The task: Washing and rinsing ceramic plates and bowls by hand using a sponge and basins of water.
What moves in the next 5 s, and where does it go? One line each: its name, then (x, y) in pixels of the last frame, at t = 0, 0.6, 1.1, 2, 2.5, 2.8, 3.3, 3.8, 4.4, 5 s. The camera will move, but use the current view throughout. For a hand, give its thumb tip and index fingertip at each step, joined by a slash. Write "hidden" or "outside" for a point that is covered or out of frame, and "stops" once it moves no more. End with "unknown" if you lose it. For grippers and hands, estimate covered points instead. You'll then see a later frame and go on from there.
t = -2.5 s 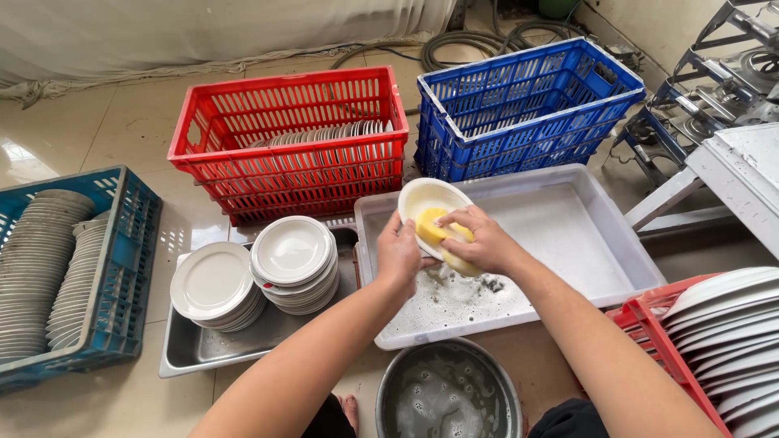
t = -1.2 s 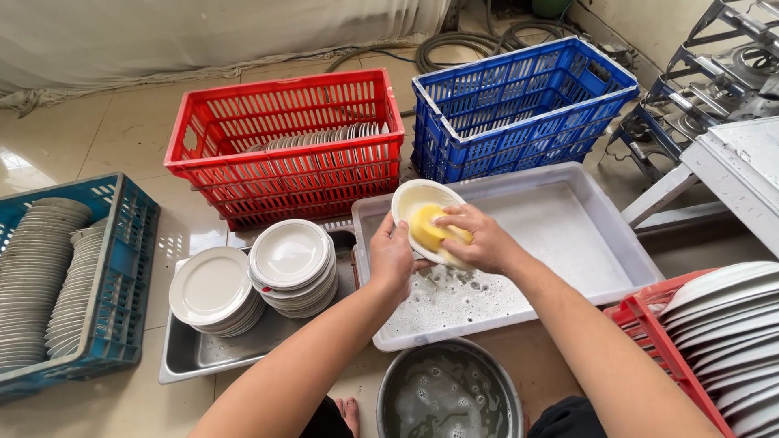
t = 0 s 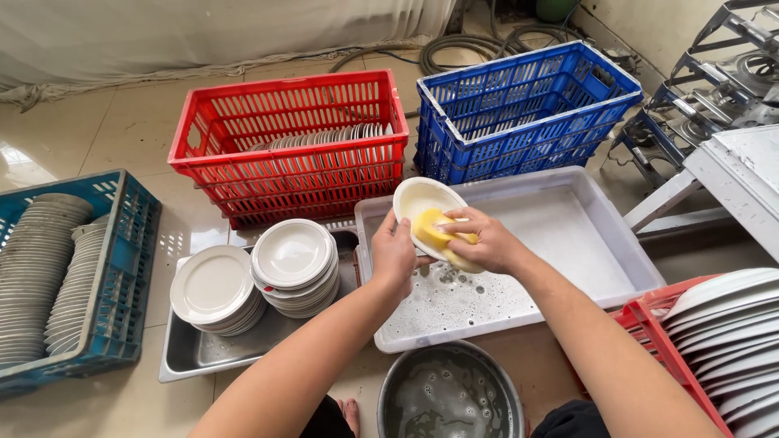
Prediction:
white ceramic bowl: (432, 215) (426, 208) (434, 211) (454, 237) (461, 237) (445, 217) (443, 217) (452, 224) (443, 218) (440, 222)
yellow sponge: (439, 232) (439, 227) (440, 230) (461, 206) (473, 203) (448, 229) (440, 227) (441, 225) (437, 226) (447, 236)
left hand: (401, 218)/(394, 207) (394, 210)/(388, 197) (401, 212)/(395, 200) (427, 229)/(423, 217) (429, 229)/(426, 215) (414, 218)/(408, 204) (407, 215)/(405, 203) (414, 220)/(413, 210) (405, 214)/(403, 205) (402, 216)/(402, 207)
right hand: (449, 245)/(441, 234) (451, 238)/(441, 228) (448, 239)/(437, 233) (463, 228)/(456, 210) (474, 226)/(469, 201) (465, 245)/(449, 228) (459, 247)/(439, 233) (454, 248)/(438, 229) (455, 245)/(436, 229) (467, 245)/(448, 235)

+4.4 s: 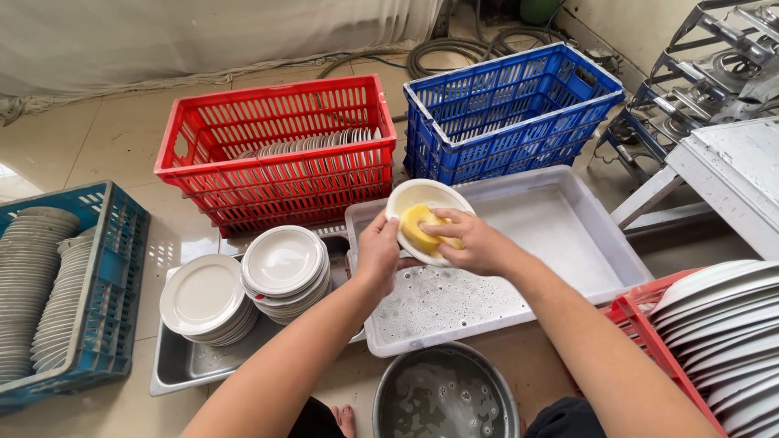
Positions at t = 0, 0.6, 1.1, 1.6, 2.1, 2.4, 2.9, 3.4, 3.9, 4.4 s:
white ceramic bowl: (431, 220) (428, 225) (434, 233) (448, 234) (460, 221) (464, 208) (451, 215) (446, 233) (442, 243) (447, 241)
yellow sponge: (425, 229) (435, 238) (433, 243) (424, 229) (486, 187) (526, 196) (494, 195) (456, 186) (437, 201) (454, 191)
left hand: (392, 218)/(390, 208) (389, 220)/(389, 210) (395, 229)/(395, 219) (401, 228)/(406, 224) (421, 226)/(412, 237) (417, 226)/(419, 220) (423, 219)/(423, 203) (428, 228)/(432, 211) (426, 231)/(428, 214) (428, 235)/(431, 219)
right hand: (443, 248)/(424, 231) (455, 247)/(436, 237) (448, 258)/(431, 244) (436, 274)/(427, 228) (475, 201)/(477, 189) (507, 184)/(498, 185) (490, 187)/(493, 184) (463, 209)/(467, 186) (450, 224)/(444, 203) (463, 211)/(461, 190)

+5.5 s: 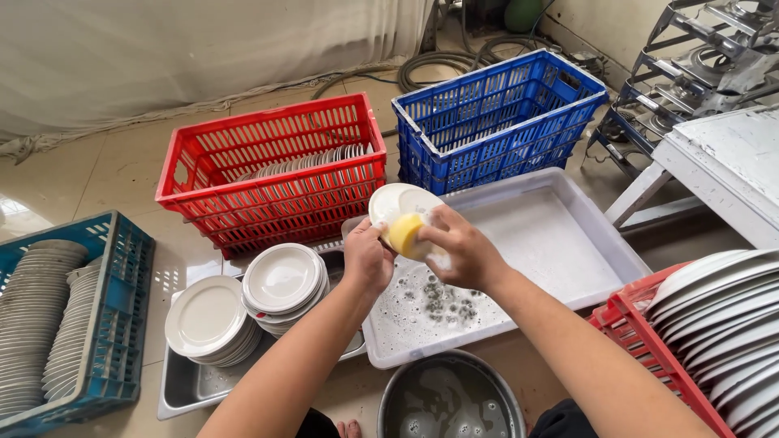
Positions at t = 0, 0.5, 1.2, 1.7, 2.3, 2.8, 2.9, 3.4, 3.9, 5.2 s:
white ceramic bowl: (409, 219) (419, 232) (396, 216) (425, 241) (432, 255) (414, 229) (430, 240) (425, 234) (413, 225) (398, 215)
yellow sponge: (408, 236) (429, 204) (419, 218) (435, 196) (436, 207) (447, 198) (454, 198) (451, 199) (449, 200) (412, 224)
left hand: (379, 221)/(380, 209) (395, 225)/(400, 211) (367, 216)/(368, 203) (407, 235)/(410, 216) (413, 243)/(420, 231) (374, 227)/(381, 217) (399, 230)/(410, 220) (389, 226)/(396, 214) (375, 218)/(384, 206) (360, 213)/(366, 200)
right hand: (429, 257)/(417, 240) (431, 230)/(434, 206) (428, 239)/(425, 213) (443, 220)/(442, 197) (436, 234)/(438, 208) (450, 217)/(455, 196) (455, 212)/(463, 197) (453, 217)/(458, 194) (454, 223)/(456, 196) (420, 247)/(418, 228)

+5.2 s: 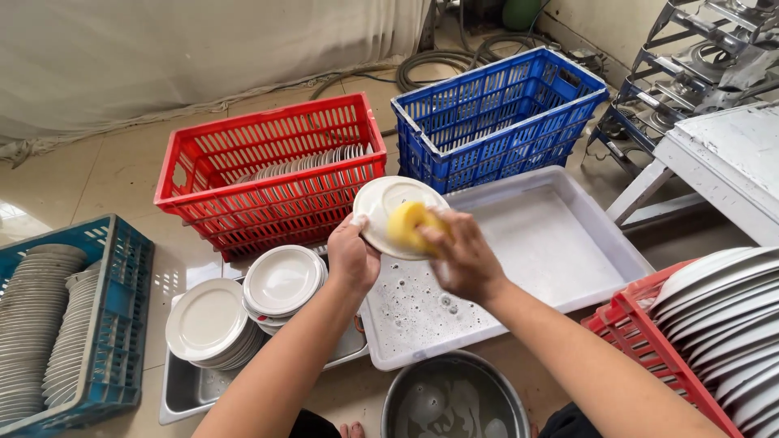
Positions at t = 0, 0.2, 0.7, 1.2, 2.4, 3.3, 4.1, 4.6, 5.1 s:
white ceramic bowl: (399, 217) (429, 240) (419, 220) (418, 236) (435, 241) (422, 241) (422, 248) (418, 244) (391, 237)
yellow sponge: (414, 226) (465, 199) (474, 196) (442, 233) (407, 239) (399, 242) (414, 223) (392, 242) (472, 243)
left hand: (361, 215)/(367, 202) (388, 224)/(400, 214) (373, 221)/(376, 206) (384, 209)/(410, 230) (374, 225)/(395, 230) (364, 232)/(386, 233) (367, 231)/(391, 236) (360, 241)/(379, 238) (334, 224)/(355, 226)
right hand: (422, 249)/(420, 230) (466, 212)/(471, 194) (483, 205)/(479, 189) (431, 262)/(432, 236) (409, 269)/(404, 242) (412, 273)/(399, 248) (412, 259)/(407, 215) (405, 277)/(382, 239) (472, 260)/(481, 229)

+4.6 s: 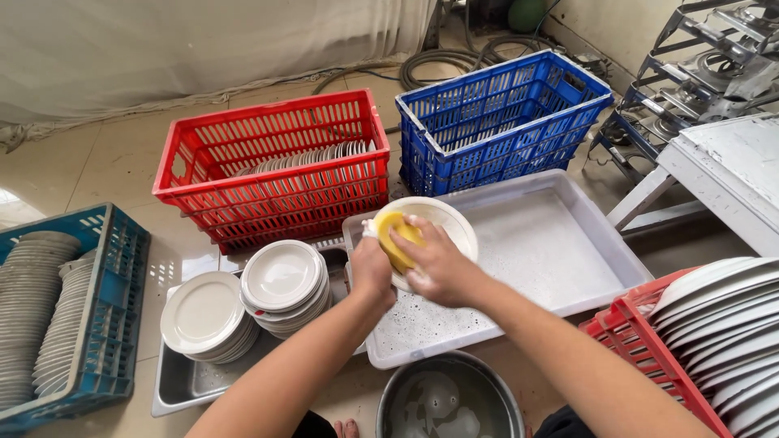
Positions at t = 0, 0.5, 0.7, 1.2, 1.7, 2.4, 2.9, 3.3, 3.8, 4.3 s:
white ceramic bowl: (425, 241) (398, 233) (400, 235) (391, 253) (463, 340) (449, 393) (440, 392) (439, 397) (441, 396) (434, 390)
yellow sponge: (398, 238) (476, 243) (464, 266) (459, 287) (451, 263) stops
left hand: (367, 235)/(386, 233) (342, 218)/(363, 220) (348, 218)/(368, 221) (339, 242)/(358, 238) (412, 335)/(407, 324) (450, 405)/(435, 393) (419, 399)/(411, 394) (415, 395)/(408, 401) (413, 422)/(422, 419) (408, 406)/(409, 415)
right hand: (411, 273)/(389, 234) (476, 260)/(486, 229) (465, 285)/(471, 259) (450, 251)/(447, 261) (497, 341)/(494, 311) (474, 409)/(468, 388) (471, 392)/(466, 377) (462, 405)/(474, 400) (435, 425)/(444, 432) (421, 417)/(437, 415)

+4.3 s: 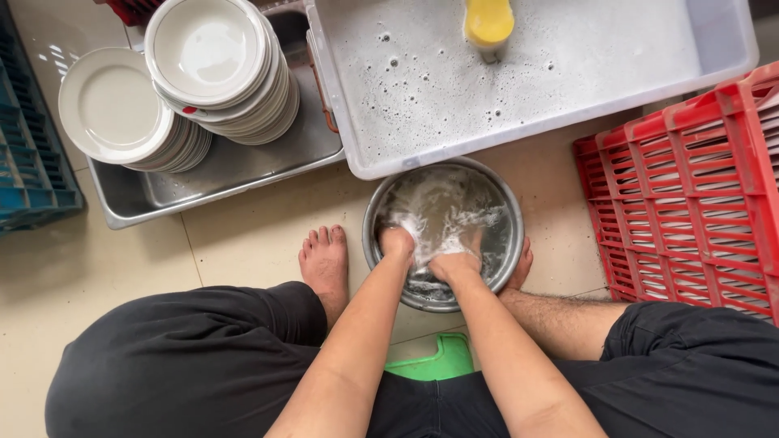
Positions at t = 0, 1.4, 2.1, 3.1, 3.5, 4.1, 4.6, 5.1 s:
white ceramic bowl: (438, 212) (460, 227) (440, 230) (431, 219) (432, 226) (434, 220) (444, 227) (438, 221)
left hand: (407, 227)/(408, 234) (416, 198)/(421, 211) (403, 207)/(413, 217) (393, 210)/(402, 216) (399, 208)/(405, 216) (396, 213)/(409, 215) stops
right hand: (424, 244)/(441, 239) (462, 199)/(463, 209) (434, 213)/(467, 205) (409, 233)/(431, 209) (410, 231)/(438, 217) (412, 232)/(442, 223) (404, 229)/(406, 222) (416, 238)/(450, 210)

